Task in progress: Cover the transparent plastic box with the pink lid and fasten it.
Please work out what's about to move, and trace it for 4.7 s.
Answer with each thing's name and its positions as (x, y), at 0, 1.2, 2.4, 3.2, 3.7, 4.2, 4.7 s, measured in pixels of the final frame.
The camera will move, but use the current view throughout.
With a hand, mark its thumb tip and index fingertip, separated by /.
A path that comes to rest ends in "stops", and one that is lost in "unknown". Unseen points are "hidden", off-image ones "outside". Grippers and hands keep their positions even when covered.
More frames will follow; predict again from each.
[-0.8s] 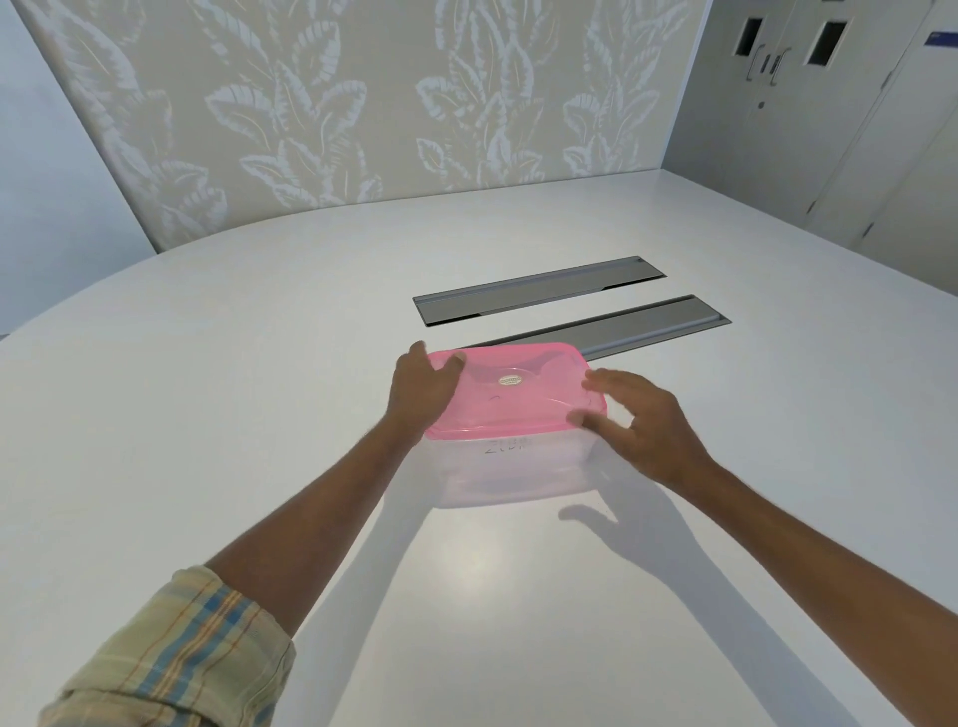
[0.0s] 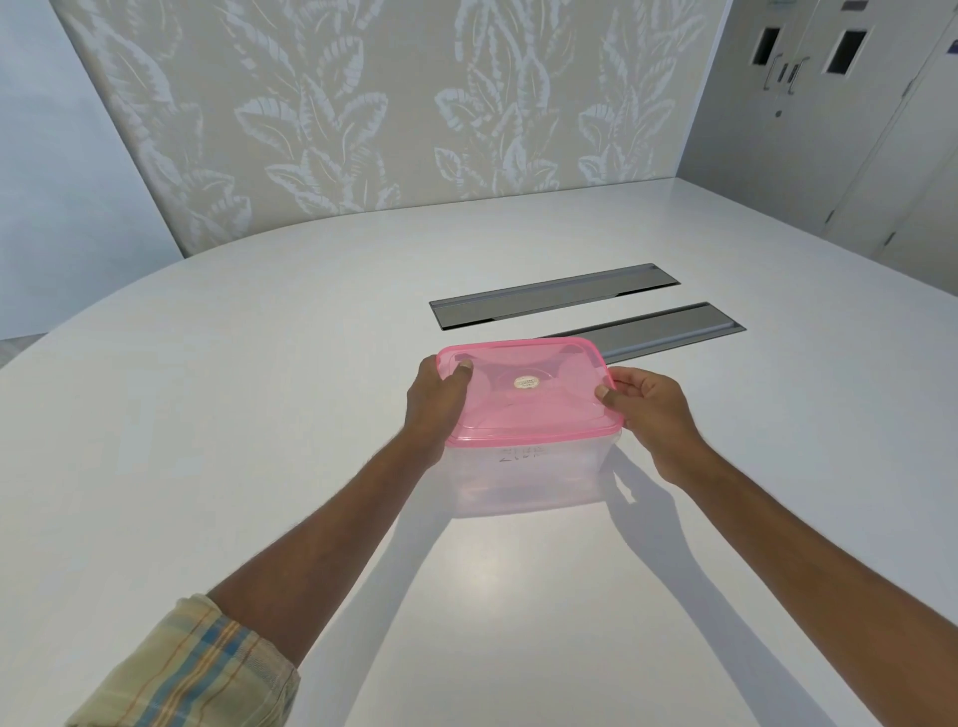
left hand: (460, 358)/(454, 359) (450, 349)/(441, 375) (441, 342)/(440, 370) (448, 334)/(438, 370) (513, 468)/(501, 378) (512, 460)/(498, 390) (515, 463)/(502, 392)
right hand: (599, 393)/(599, 377) (597, 373)/(594, 365) (580, 332)/(577, 340) (559, 326)/(592, 358) (614, 461)/(587, 403) (629, 440)/(599, 415) (614, 449)/(601, 419)

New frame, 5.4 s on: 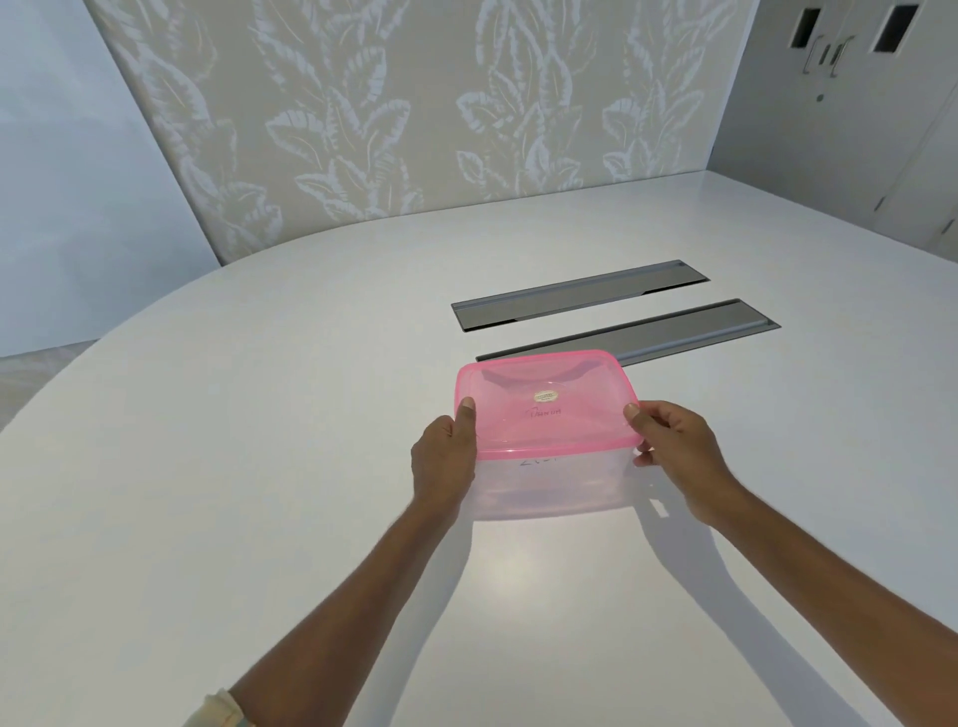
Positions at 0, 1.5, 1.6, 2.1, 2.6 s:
left hand: (466, 400)/(457, 447) (469, 348)/(462, 376) (466, 349)/(461, 376) (454, 356)/(461, 386) (457, 352)/(460, 385)
right hand: (632, 408)/(626, 416) (583, 328)/(592, 356) (583, 329)/(592, 356) (574, 336)/(589, 356) (577, 329)/(599, 361)

